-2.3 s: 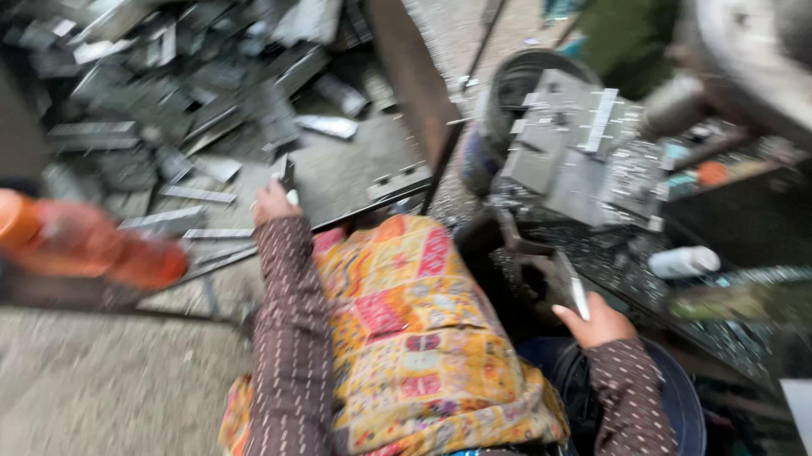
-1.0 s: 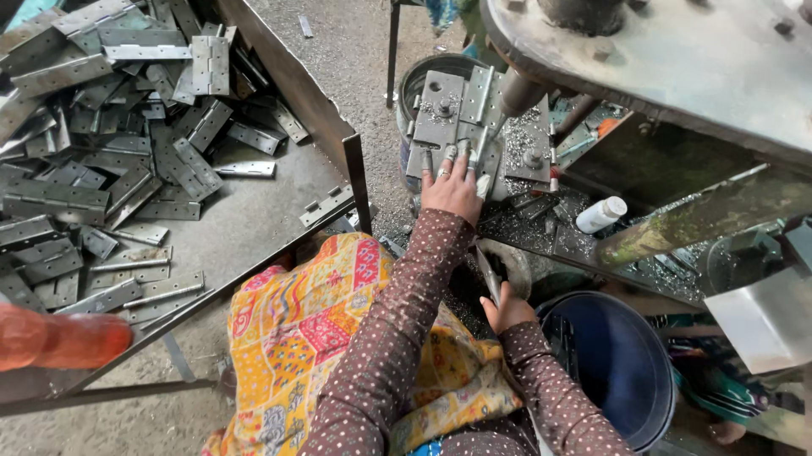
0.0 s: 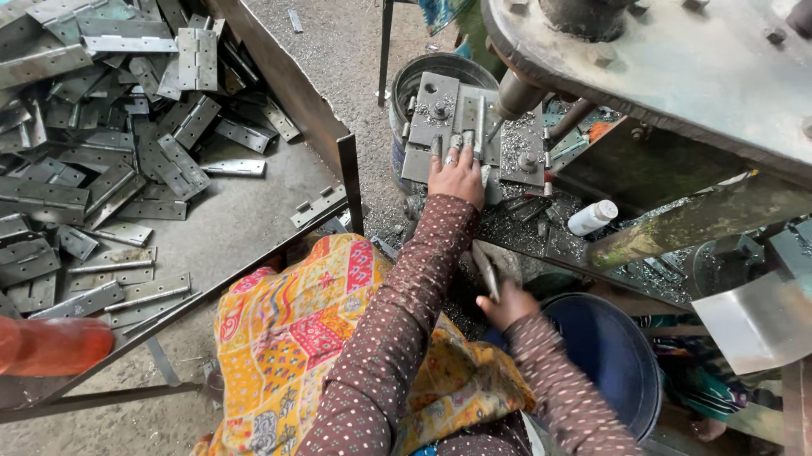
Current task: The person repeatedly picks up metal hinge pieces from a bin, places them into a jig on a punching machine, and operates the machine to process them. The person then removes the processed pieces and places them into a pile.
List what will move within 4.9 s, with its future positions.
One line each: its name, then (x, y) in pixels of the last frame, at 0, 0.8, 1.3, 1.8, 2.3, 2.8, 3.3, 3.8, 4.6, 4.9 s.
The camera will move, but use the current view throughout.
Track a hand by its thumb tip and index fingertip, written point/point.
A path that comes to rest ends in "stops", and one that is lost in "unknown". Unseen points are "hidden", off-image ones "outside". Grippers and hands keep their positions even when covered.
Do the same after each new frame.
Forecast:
metal machine lever handle: (485, 269) (483, 277) (504, 272) (500, 277) (489, 262) (493, 256) (487, 264) (483, 272) (500, 260) (511, 258)
steel hinge: (478, 127) (473, 115) (477, 205) (452, 167) (470, 160) (473, 145) (471, 146) (475, 133) (477, 111) (477, 111)
steel hinge: (176, 166) (176, 166) (176, 166) (176, 166) (176, 166) (176, 166) (176, 166) (176, 166) (176, 166) (153, 164)
left hand: (479, 170)/(473, 159) (464, 160)/(465, 149) (475, 234)/(474, 218) (465, 189)/(468, 166) (469, 191)/(460, 171) (464, 179)/(458, 165) (461, 189)/(458, 176) (472, 184)/(467, 174) (285, 174)/(265, 158) (189, 181)/(168, 164)
right hand: (479, 299)/(505, 287) (475, 305)/(495, 291) (517, 257)/(540, 242) (516, 259)/(535, 247) (491, 279)/(516, 264) (487, 285)/(513, 269) (484, 293)/(510, 279) (478, 305)/(504, 285) (501, 294)/(524, 292) (510, 297)/(530, 289)

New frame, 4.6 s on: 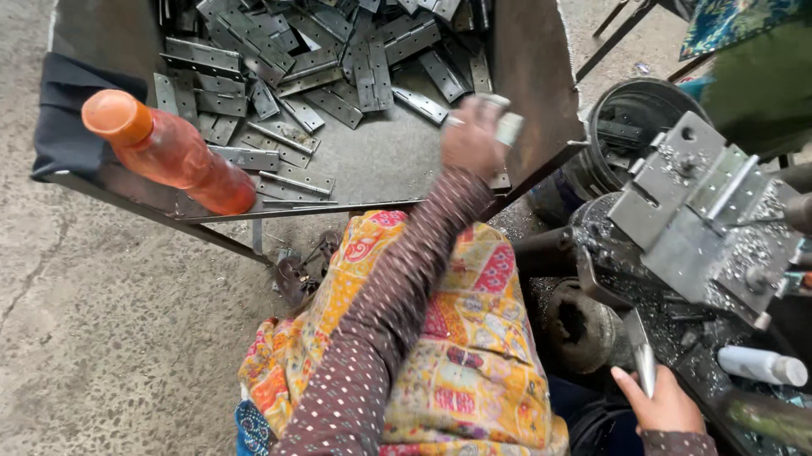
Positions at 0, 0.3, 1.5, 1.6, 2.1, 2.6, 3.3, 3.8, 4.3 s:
metal machine lever handle: (638, 342) (644, 344) (627, 341) (626, 341) (639, 342) (604, 341) (604, 339) (604, 338) (595, 335)
steel hinge: (372, 73) (372, 47) (691, 267) (702, 264) (696, 249) (723, 241) (719, 228) (744, 208) (748, 188)
left hand: (499, 132)/(493, 105) (389, 80)/(382, 53) (656, 281)/(652, 253) (651, 279)/(638, 246) (668, 272)/(668, 253) (690, 268)/(688, 247) (676, 265)/(682, 245) (690, 260)/(692, 244) (688, 235)/(695, 222)
right hand: (618, 375)/(640, 388) (620, 380)/(643, 386) (607, 365)/(636, 372) (604, 363)/(639, 365) (612, 363)/(649, 370) (581, 361)/(609, 365) (579, 362)/(610, 370) (574, 361)/(612, 358) (572, 359)/(606, 357)

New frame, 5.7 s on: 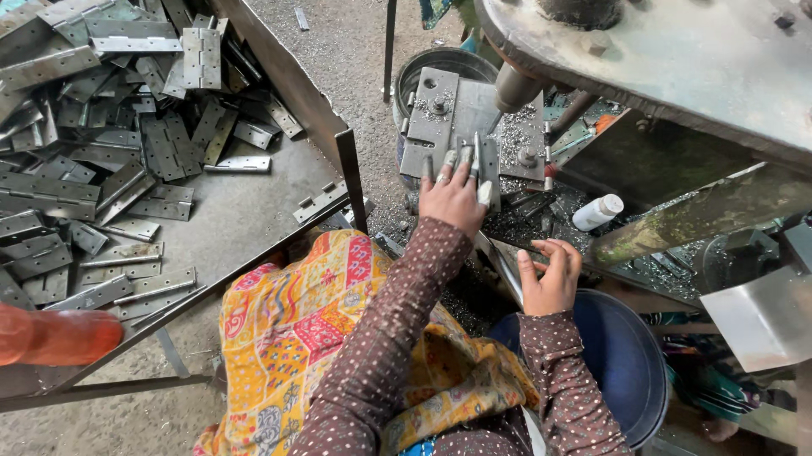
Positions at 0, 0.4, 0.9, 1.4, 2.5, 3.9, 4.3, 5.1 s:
metal machine lever handle: (507, 266) (486, 263) (484, 259) (495, 250) (496, 253) (511, 241) (495, 250) (485, 260)
steel hinge: (477, 171) (474, 155) (472, 149) (472, 136) (475, 110) (477, 99) stops
steel hinge: (124, 193) (124, 193) (124, 193) (124, 193) (124, 193) (158, 207) (299, 128) (475, 145)
left hand: (480, 191)/(470, 172) (485, 187)/(467, 164) (476, 187)/(463, 159) (465, 174)/(462, 159) (474, 160)/(472, 149) (191, 218)/(182, 210) (312, 183)/(312, 148) (466, 180)/(461, 169)
right hand: (520, 252)/(535, 245) (478, 284)/(503, 269) (478, 286)/(502, 267) (488, 283)/(514, 270) (492, 283)/(516, 271) (525, 282)/(510, 267) (489, 273)/(512, 263) (481, 292)/(508, 284)

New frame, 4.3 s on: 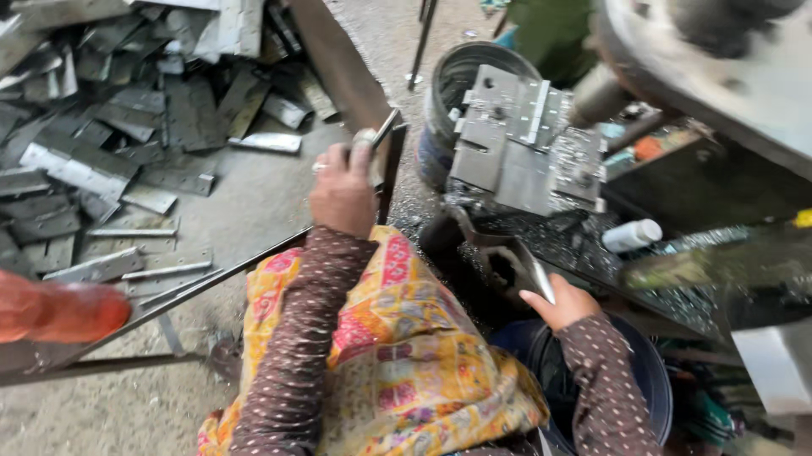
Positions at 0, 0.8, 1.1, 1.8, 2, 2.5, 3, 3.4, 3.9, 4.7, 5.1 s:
metal machine lever handle: (530, 269) (514, 276) (509, 281) (524, 269) (510, 282) (512, 277) (526, 274) (533, 289) (537, 290) (516, 273) (508, 278)
steel hinge: (381, 133) (544, 168) (538, 174) (543, 149) (541, 137) (536, 121) (529, 164) (548, 211) (505, 180) (523, 171) (524, 165)
left hand: (361, 182)/(366, 146) (517, 197)/(511, 184) (509, 209)/(508, 189) (519, 191)/(517, 177) (522, 180)/(517, 172) (519, 165)/(515, 157) (519, 218)/(516, 196) (550, 216)/(545, 209) (517, 213)/(501, 180) (510, 202)/(506, 188) (508, 200)/(504, 185)
right hand: (524, 293)/(545, 284) (508, 308)/(534, 303) (499, 310)/(526, 293) (518, 299)/(542, 295) (502, 310)/(527, 297) (503, 311)/(531, 300) (538, 281)/(560, 271) (550, 277)/(570, 266) (549, 281)/(564, 272) (505, 303)/(531, 286) (497, 309)/(527, 286)

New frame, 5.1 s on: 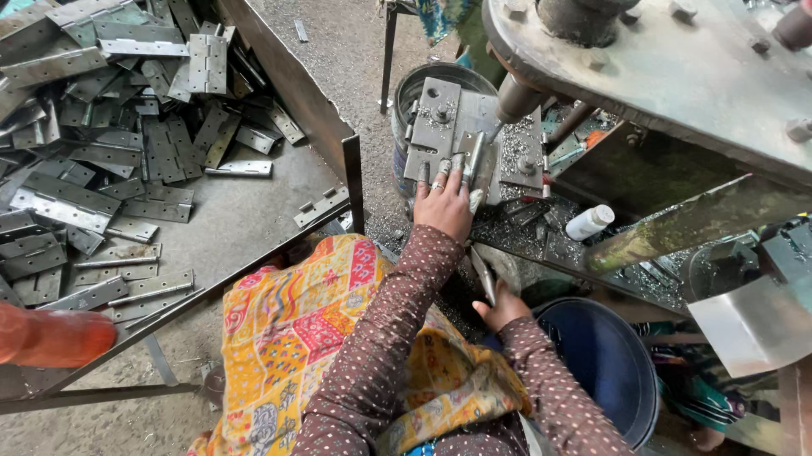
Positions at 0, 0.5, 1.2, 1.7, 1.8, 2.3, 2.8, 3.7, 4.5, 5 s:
metal machine lever handle: (482, 272) (483, 269) (485, 269) (482, 266) (489, 264) (497, 270) (509, 257) (496, 257) (494, 270) (494, 261)
steel hinge: (476, 161) (470, 144) (475, 146) (478, 122) (480, 128) (487, 106) stops
steel hinge: (160, 204) (160, 204) (160, 204) (160, 204) (160, 204) (160, 204) (160, 204) (328, 186) (481, 169) (480, 161)
left hand: (463, 194)/(460, 181) (465, 186)/(460, 174) (466, 188)/(464, 176) (472, 181)/(471, 172) (470, 179)/(469, 171) (480, 174)/(476, 160) (220, 200)/(177, 190) (298, 222)/(287, 207) (480, 210)/(469, 192) (474, 198)/(469, 185)
right hand: (475, 302)/(502, 278) (477, 297)/(495, 293) (479, 297)/(505, 286) (474, 298)/(498, 283) (483, 290)/(509, 273) (486, 298)/(504, 286) (510, 295)/(529, 294) (493, 285)/(517, 279) (487, 297)/(512, 280) (487, 293)/(511, 284)

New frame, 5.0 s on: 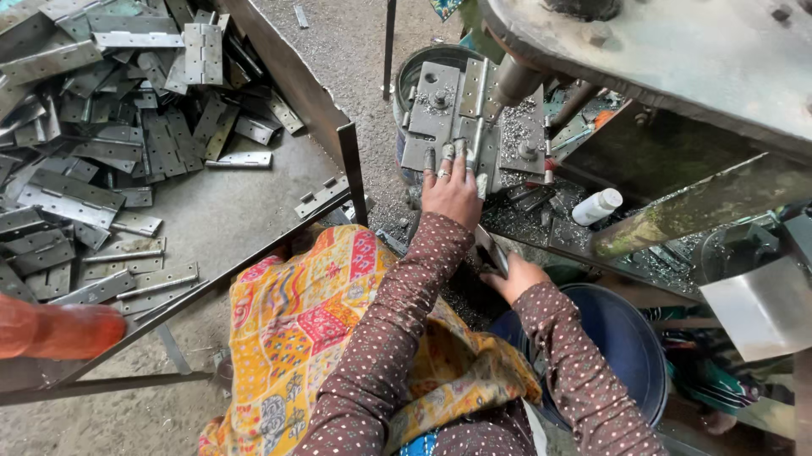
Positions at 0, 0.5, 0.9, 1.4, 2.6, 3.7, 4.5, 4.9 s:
metal machine lever handle: (492, 251) (493, 257) (487, 266) (479, 271) (504, 266) (487, 260) (487, 261) (485, 269)
steel hinge: (475, 149) (476, 157) (481, 129) (478, 122) (485, 211) (476, 151) (471, 155) (478, 132)
left hand: (470, 187)/(464, 174) (473, 187)/(466, 172) (470, 178)/(466, 163) (473, 167)/(470, 157) (475, 224)/(477, 211) (475, 183)/(465, 162) (468, 184)/(460, 171) (466, 178)/(463, 163)
right hand: (485, 282)/(510, 274) (488, 281)/(511, 275) (477, 297)/(501, 278) (476, 299)/(498, 283) (512, 251)/(527, 245) (479, 282)/(503, 272) (482, 284)/(509, 268) (474, 294)/(497, 281)

